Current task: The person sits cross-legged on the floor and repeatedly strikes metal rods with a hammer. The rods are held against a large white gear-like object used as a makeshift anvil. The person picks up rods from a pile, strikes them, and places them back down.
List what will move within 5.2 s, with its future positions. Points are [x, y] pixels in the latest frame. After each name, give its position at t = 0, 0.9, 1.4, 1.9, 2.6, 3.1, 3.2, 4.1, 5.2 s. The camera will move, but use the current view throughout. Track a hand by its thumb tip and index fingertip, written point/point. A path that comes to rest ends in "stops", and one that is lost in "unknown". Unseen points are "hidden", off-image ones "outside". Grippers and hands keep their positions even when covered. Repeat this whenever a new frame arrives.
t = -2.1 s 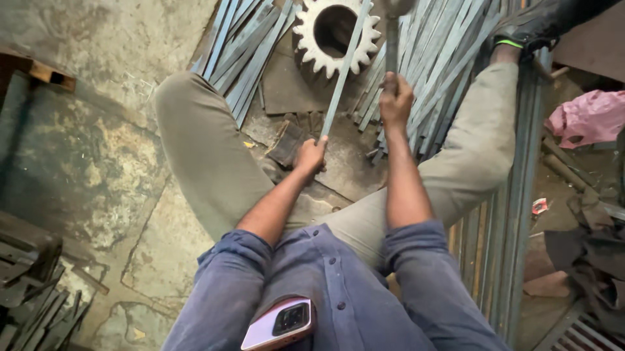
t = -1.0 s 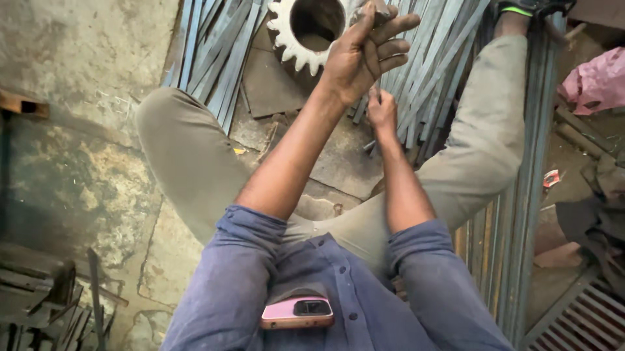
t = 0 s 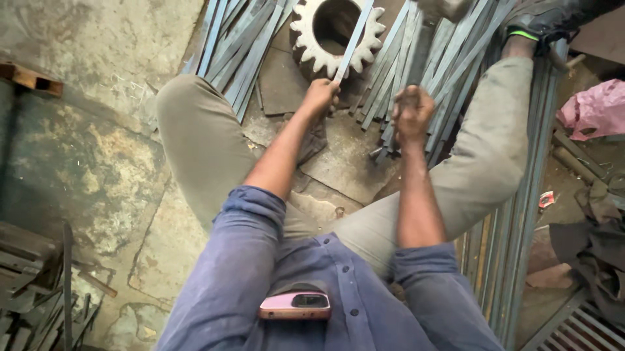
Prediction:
metal-handled hammer: [421, 51] outside [388, 66] [384, 77] [377, 96] [354, 135] [355, 136] hidden [346, 117]
flat steel strip: [355, 37] [345, 73] [339, 92] [338, 89] [376, 51] hidden hidden hidden hidden
left hand: [337, 80]/[338, 92] [329, 151]/[314, 156] [324, 122]/[329, 137] [323, 114]/[333, 121] [356, 100]/[350, 106] [326, 73]/[314, 48] [306, 63]/[294, 42] unknown
right hand: [414, 89]/[398, 99] [434, 26]/[422, 29] [377, 96]/[390, 96] [374, 104]/[387, 105] [352, 123]/[359, 124] [342, 152]/[350, 140] [343, 154]/[352, 135] [350, 110]/[354, 101] [348, 134]/[355, 127]

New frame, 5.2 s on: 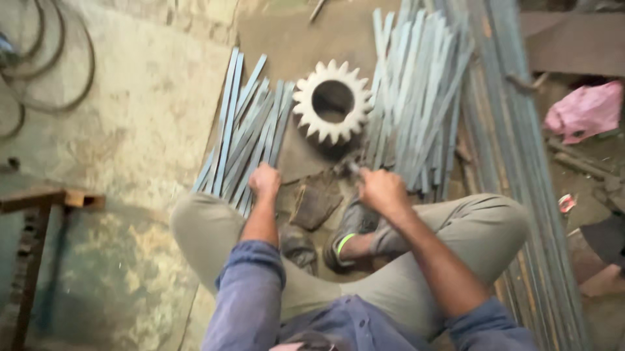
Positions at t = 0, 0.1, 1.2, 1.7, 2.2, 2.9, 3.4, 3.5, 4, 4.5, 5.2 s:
metal-handled hammer: [355, 172] [355, 174] [359, 176] [359, 179] [355, 181] [352, 183] [351, 192] [349, 189] [358, 194] [373, 124] [360, 128]
flat steel strip: [281, 127] [279, 129] [330, 101] [334, 102] [350, 82] [367, 63] [360, 74] [356, 80] [337, 96] [344, 96] [338, 108]
left hand: [272, 169]/[269, 171] [272, 165]/[272, 170] [324, 156]/[323, 160] [330, 159]/[324, 172] [346, 122]/[358, 123] [363, 78]/[375, 81] [353, 79]/[370, 91] [349, 88]/[363, 98] [329, 139]/[328, 150] [337, 128]/[314, 143] [329, 147]/[330, 157]
right hand: [361, 187]/[366, 179] [359, 190]/[364, 182] [355, 200]/[360, 189] [349, 200]/[359, 185] [350, 199]/[360, 187] [350, 204]/[359, 193] [349, 210]/[358, 195] [353, 204]/[362, 190] [346, 205]/[351, 202] [369, 164]/[366, 162] [370, 155]/[369, 166]

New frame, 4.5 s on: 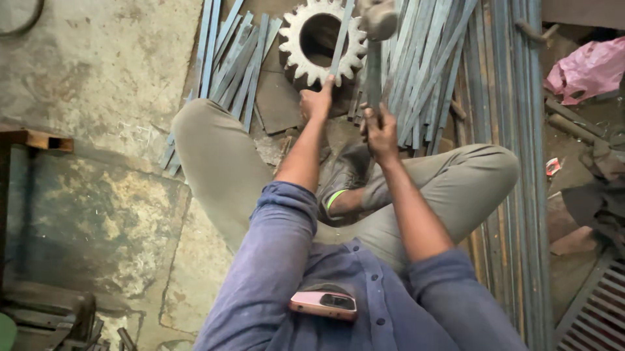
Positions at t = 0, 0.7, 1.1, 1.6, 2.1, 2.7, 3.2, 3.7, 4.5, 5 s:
metal-handled hammer: [374, 66] [358, 75] [361, 80] [366, 92] [367, 90] [376, 63] [355, 57] outside [360, 70] [359, 70]
flat steel strip: [341, 41] [335, 54] [338, 48] [366, 0] [366, 1] [326, 38] [326, 48] [325, 73] [331, 71] outside
left hand: [333, 76]/[307, 94] [324, 96]/[324, 108] [331, 89]/[343, 94] [362, 11]/[377, 18] [355, 1]/outside [317, 89]/[321, 103] [319, 103]/[317, 122] [323, 141]/[311, 153] [326, 132]/[321, 139] [332, 47]/[324, 36]
right hand: [367, 109]/[364, 109] [367, 104]/[364, 116] [364, 108]/[368, 125] [366, 111]/[362, 126] [368, 112]/[364, 128] [378, 100]/[368, 120] [367, 81]/[366, 98] [411, 27]/[390, 38] [350, 105]/[360, 112] [352, 111]/[359, 117]

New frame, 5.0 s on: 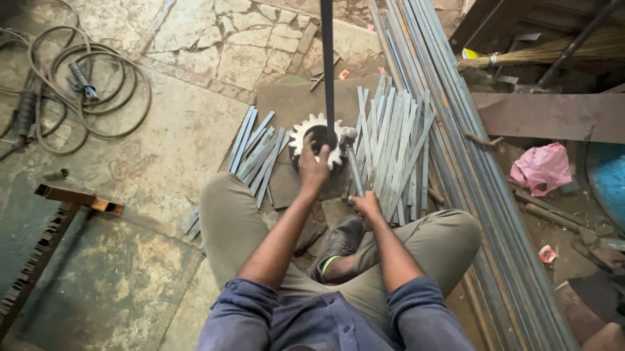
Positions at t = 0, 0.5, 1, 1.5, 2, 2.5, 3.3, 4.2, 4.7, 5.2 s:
metal-handled hammer: [353, 168] [353, 169] [367, 137] [402, 99] [354, 147] [356, 163] [362, 176] [368, 179] [366, 177] [372, 151]
flat steel strip: [328, 68] [315, 147] [324, 161] [327, 172] [327, 171] [334, 142] [346, 117] [343, 108] [340, 118] [339, 147]
left hand: [325, 146]/[322, 140] [309, 190]/[309, 202] [320, 210]/[313, 217] [323, 228]/[315, 230] [322, 232]/[315, 233] [326, 195]/[326, 199] [348, 137]/[359, 135] [345, 122]/[358, 128] [337, 131]/[353, 142] [334, 187]/[336, 197]
right hand: [349, 198]/[355, 203] [347, 198]/[355, 204] [355, 174]/[362, 178] [390, 120]/[379, 125] [351, 178]/[361, 176] [357, 196]/[368, 191] [356, 201]/[366, 202] [364, 206]/[370, 209] [361, 204]/[368, 205] [365, 187]/[374, 185]

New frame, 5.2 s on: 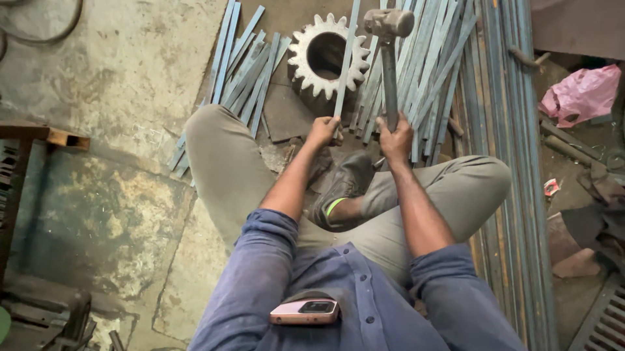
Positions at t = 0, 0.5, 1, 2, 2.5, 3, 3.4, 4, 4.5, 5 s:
metal-handled hammer: [390, 73] [384, 87] [383, 93] [384, 89] [386, 74] [393, 68] [377, 95] [355, 137] [357, 140] [360, 134]
flat steel strip: [346, 63] [345, 59] [363, 21] [345, 66] [341, 94] [346, 94] [341, 95] hidden hidden hidden
left hand: [338, 115]/[340, 128] [340, 111]/[343, 124] [361, 37]/[380, 42] [336, 109]/[337, 120] [335, 116]/[334, 124] [331, 145]/[329, 152] [327, 139]/[324, 143] [401, 85]/[391, 75] [279, 97]/[261, 103] [285, 121]/[260, 122]
right hand: [378, 120]/[388, 117] [383, 130]/[392, 123] [380, 132]/[391, 125] [373, 130]/[380, 132] [382, 117]/[393, 112] [384, 110]/[393, 106] [361, 132]/[373, 134] [336, 151]/[342, 156] [342, 147]/[342, 152] [346, 140]/[345, 146]

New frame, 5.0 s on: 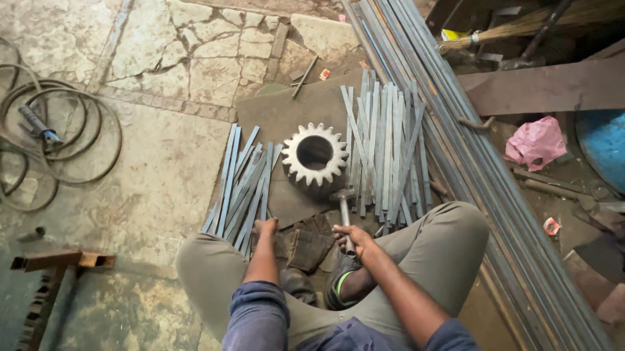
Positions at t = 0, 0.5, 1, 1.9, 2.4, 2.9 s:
flat steel strip: [267, 183] [275, 181] [274, 174] [320, 150] [327, 135] [318, 122]
left hand: [279, 215]/[257, 220] [272, 217]/[266, 218] [272, 198]/[271, 211] [314, 198]/[316, 203] [333, 162]/[345, 161] [320, 146]/[330, 146]
right hand: [333, 224]/[334, 229] [333, 225]/[333, 229] [330, 223]/[330, 227] [328, 225]/[329, 230] [328, 229]/[329, 234] [329, 242]/[330, 245]

